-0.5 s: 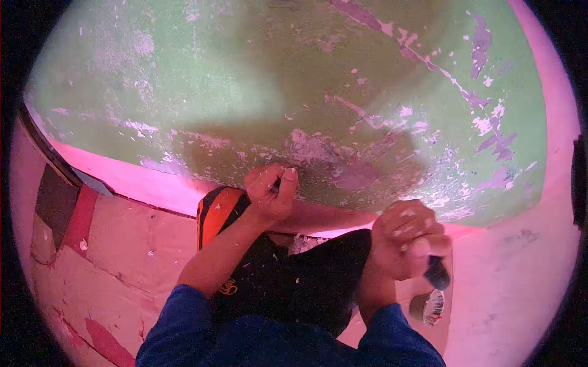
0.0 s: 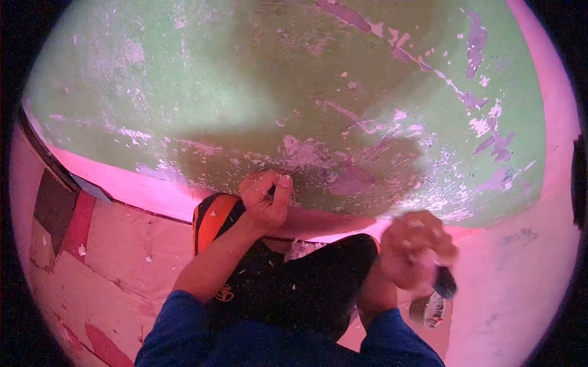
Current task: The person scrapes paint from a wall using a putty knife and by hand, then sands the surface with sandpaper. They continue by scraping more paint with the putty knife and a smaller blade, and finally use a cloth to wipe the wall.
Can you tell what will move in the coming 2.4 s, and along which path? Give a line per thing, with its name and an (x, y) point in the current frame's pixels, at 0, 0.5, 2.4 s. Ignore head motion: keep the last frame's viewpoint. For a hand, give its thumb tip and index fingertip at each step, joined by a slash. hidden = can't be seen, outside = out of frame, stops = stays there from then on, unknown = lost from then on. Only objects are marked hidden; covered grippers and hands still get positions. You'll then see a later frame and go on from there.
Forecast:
putty knife with black handle: (427, 259) (376, 231) (370, 217)
right hand: (419, 276)/(417, 277) (366, 232)/(369, 223) (390, 251)/(395, 250)

